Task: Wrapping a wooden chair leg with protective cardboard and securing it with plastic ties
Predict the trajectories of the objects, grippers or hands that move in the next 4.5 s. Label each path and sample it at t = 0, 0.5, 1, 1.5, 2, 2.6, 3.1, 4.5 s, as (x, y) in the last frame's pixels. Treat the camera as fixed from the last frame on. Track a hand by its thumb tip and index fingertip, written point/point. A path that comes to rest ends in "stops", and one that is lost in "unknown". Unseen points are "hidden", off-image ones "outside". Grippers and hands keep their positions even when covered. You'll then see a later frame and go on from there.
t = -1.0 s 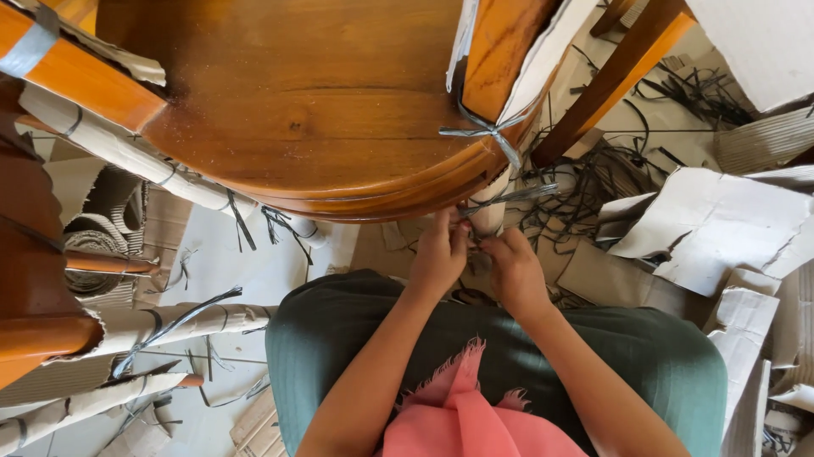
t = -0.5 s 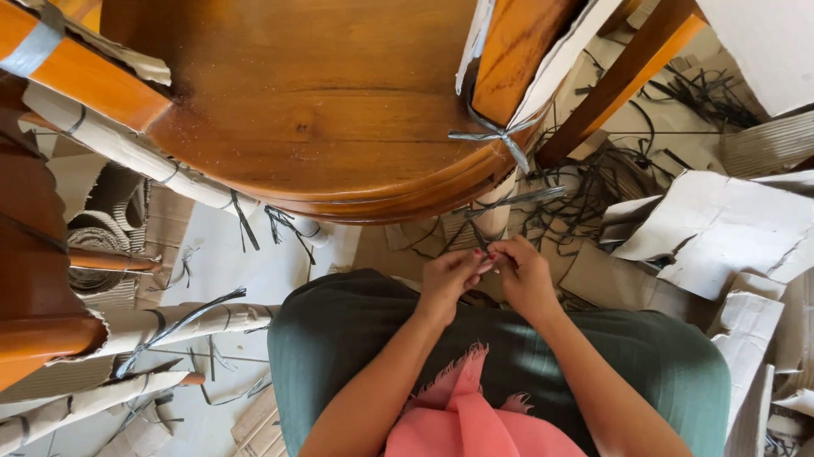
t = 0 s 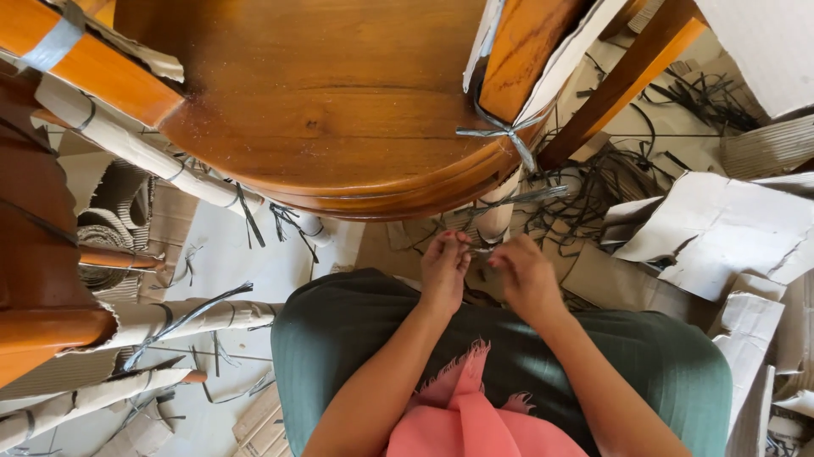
black plastic tie string: (481, 249) (485, 245) (489, 241) (492, 241) (491, 241) (489, 248) (495, 240) (491, 251)
left hand: (451, 232)/(457, 238) (453, 221)/(452, 227) (441, 219)/(445, 228) (474, 233)/(477, 241) (479, 230)/(478, 239) (493, 238)/(500, 235) (493, 238)/(495, 240) (481, 250)/(478, 236)
right hand: (492, 258)/(493, 263) (501, 264)/(501, 267) (512, 236)/(513, 246) (512, 246)/(514, 256) (512, 234)/(512, 245) (493, 246)/(491, 248) (514, 240)/(504, 238) (496, 245)/(490, 247)

